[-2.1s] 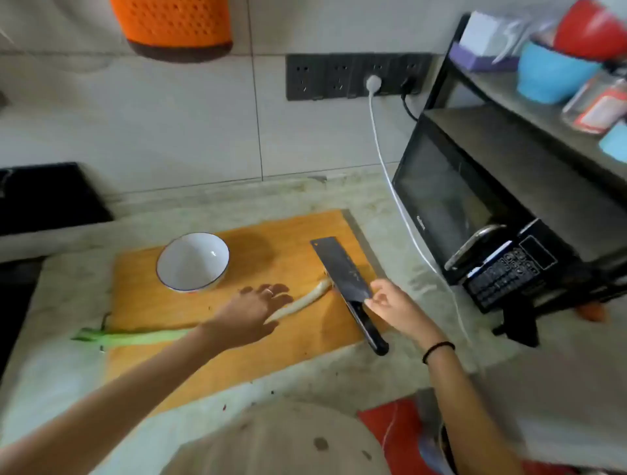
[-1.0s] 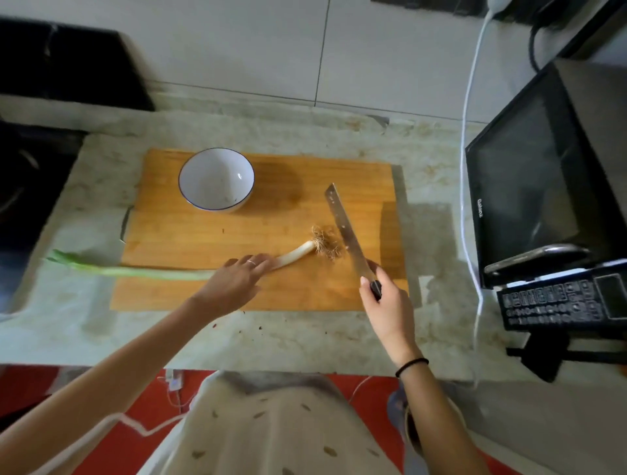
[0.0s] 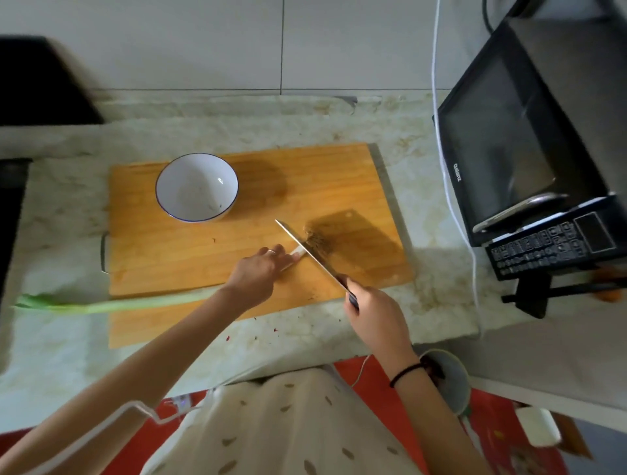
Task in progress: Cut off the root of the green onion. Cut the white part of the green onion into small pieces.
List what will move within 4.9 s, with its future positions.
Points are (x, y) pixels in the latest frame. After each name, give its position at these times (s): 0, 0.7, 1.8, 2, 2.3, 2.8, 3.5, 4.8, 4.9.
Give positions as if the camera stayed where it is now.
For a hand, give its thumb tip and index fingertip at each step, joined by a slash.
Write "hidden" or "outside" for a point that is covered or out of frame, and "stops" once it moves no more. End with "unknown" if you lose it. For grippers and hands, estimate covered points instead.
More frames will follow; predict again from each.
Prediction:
cleaver with black handle: (315, 258) (317, 260) (317, 256) (320, 251) (322, 246) (315, 241) (322, 195) (336, 223) (335, 231)
long green onion: (168, 299) (180, 300) (185, 298) (186, 295) (186, 294) (185, 294) (186, 294) (209, 292) (211, 291)
green onion root end: (316, 243) (315, 242) (316, 241) (318, 241) (319, 239) (348, 183) stops
left hand: (265, 270)/(298, 249) (278, 263)/(296, 250) (275, 260)/(300, 247) (276, 259)/(305, 242) (274, 258)/(303, 240) (275, 258)/(301, 240) (273, 259)/(301, 241) (302, 252)/(327, 231) (307, 252)/(329, 233)
right hand: (348, 296)/(342, 272) (350, 299)/(343, 278) (349, 291)/(343, 272) (350, 288)/(346, 274) (351, 280)/(346, 259) (343, 272)/(342, 272) (349, 224)/(358, 231) (366, 256)/(366, 253) (366, 263)/(362, 251)

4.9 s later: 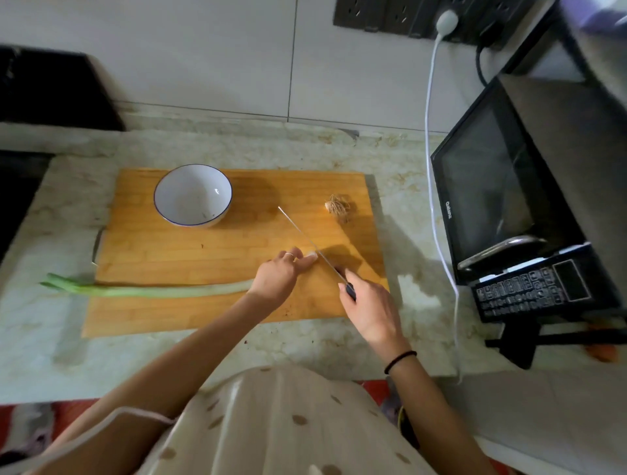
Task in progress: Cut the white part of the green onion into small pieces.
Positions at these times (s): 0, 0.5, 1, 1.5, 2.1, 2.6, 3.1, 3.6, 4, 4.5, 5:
cleaver with black handle: (315, 250) (304, 262) (311, 258) (320, 252) (306, 247) (309, 252) (303, 258) (304, 259) (309, 253) (308, 243) (307, 256)
left hand: (289, 268)/(313, 252) (287, 271)/(312, 255) (287, 266)/(315, 252) (289, 261)/(311, 252) (286, 276)/(306, 266) (293, 266)/(312, 253) (289, 274)/(308, 264) (289, 272)/(308, 263) (294, 267)/(312, 254) (294, 268)/(307, 255) (293, 270)/(308, 258)
right hand: (341, 284)/(340, 272) (331, 297)/(328, 279) (336, 292)/(338, 291) (344, 281)/(346, 283) (336, 279)/(340, 285) (341, 285)/(342, 287) (333, 288)/(332, 279) (332, 293)/(331, 283) (338, 289)/(338, 289) (330, 274)/(337, 281) (337, 294)/(342, 300)

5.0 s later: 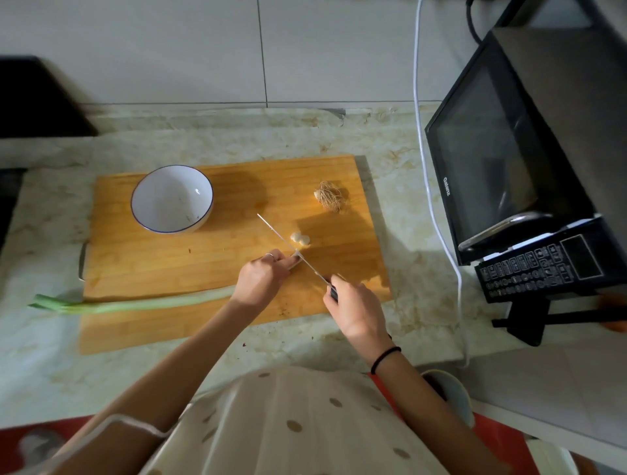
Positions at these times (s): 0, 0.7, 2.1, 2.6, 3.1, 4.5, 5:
cleaver with black handle: (297, 253) (295, 254) (294, 253) (290, 257) (284, 257) (294, 223) (283, 261)
left hand: (285, 268)/(299, 253) (284, 271)/(294, 261) (283, 272)/(291, 262) (286, 270)/(293, 264) (286, 271)/(292, 269) (271, 277)/(291, 264) (270, 280)/(286, 266)
right hand: (331, 289)/(337, 296) (329, 290)/(332, 296) (327, 286)/(331, 293) (324, 290)/(327, 294) (320, 290)/(320, 288) (315, 259)/(325, 268) (320, 297)/(325, 306)

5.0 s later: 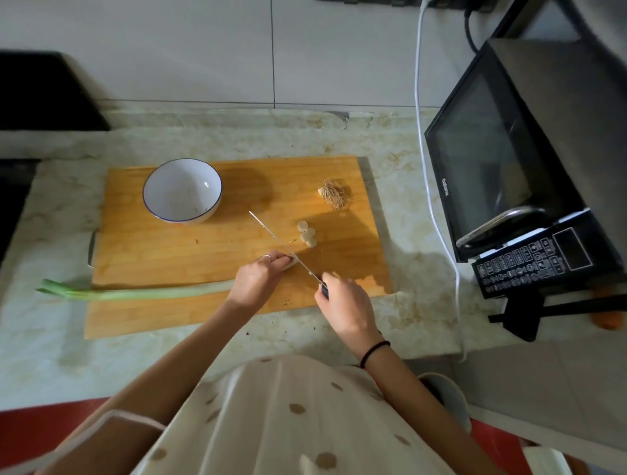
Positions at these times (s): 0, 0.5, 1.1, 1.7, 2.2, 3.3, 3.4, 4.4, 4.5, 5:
cleaver with black handle: (289, 251) (285, 253) (281, 253) (292, 247) (288, 243) (289, 250) (290, 249) (276, 255) stops
long green onion: (170, 292) (170, 291) (170, 290) (171, 290) (173, 291) (170, 297) (169, 297) (167, 324) stops
left hand: (275, 270)/(291, 257) (278, 271)/(291, 261) (277, 271)/(294, 262) (273, 273)/(286, 258) (279, 267)/(288, 257) (276, 277)/(289, 262) (275, 277)/(287, 265) (277, 275)/(287, 263) (277, 277)/(287, 264) (274, 282)/(285, 268)
right hand: (324, 286)/(329, 294) (317, 287)/(322, 294) (315, 288)/(316, 293) (319, 285)/(324, 293) (311, 279)/(314, 284) (323, 284)/(331, 292) (320, 284)/(328, 293) (314, 288)/(321, 298) (316, 289)/(320, 298) (311, 290)/(315, 299)

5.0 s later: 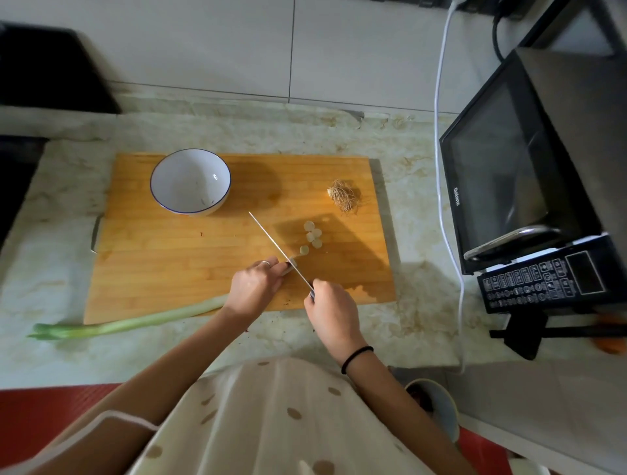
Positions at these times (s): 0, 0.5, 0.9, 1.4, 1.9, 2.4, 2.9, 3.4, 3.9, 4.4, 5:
cleaver with black handle: (283, 254) (285, 245) (287, 258) (282, 261) (283, 258) (282, 241) (290, 244) (284, 257) (284, 256) (274, 241) (279, 253)
right hand: (314, 292)/(318, 302) (316, 282)/(322, 294) (319, 298)/(327, 310) (317, 297)/(321, 306) (316, 299)/(322, 309) (310, 282)/(315, 293) (323, 283)/(330, 296) (319, 295)/(324, 305) (321, 291)/(325, 300) (306, 274)/(310, 282) (315, 290)/(323, 301)

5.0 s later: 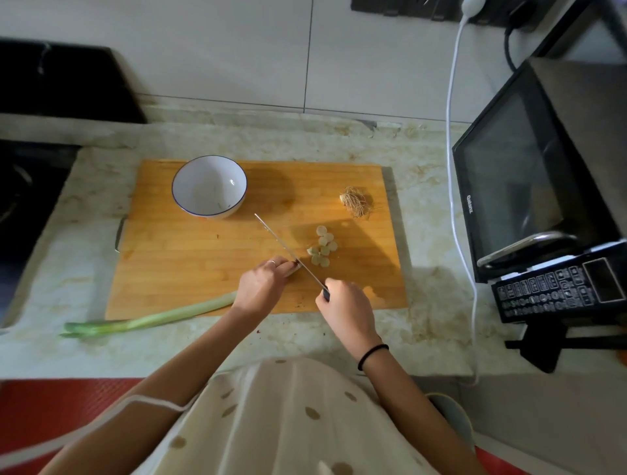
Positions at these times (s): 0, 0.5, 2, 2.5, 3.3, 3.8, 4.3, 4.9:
cleaver with black handle: (292, 255) (285, 259) (287, 258) (290, 253) (291, 262) (288, 262) (285, 251) (306, 258)
right hand: (327, 292)/(334, 303) (323, 293)/(325, 301) (323, 294)/(325, 303) (319, 287)/(323, 298) (325, 300)/(330, 310) (323, 297)/(327, 306) (315, 285)/(318, 294) (338, 298)/(344, 309)

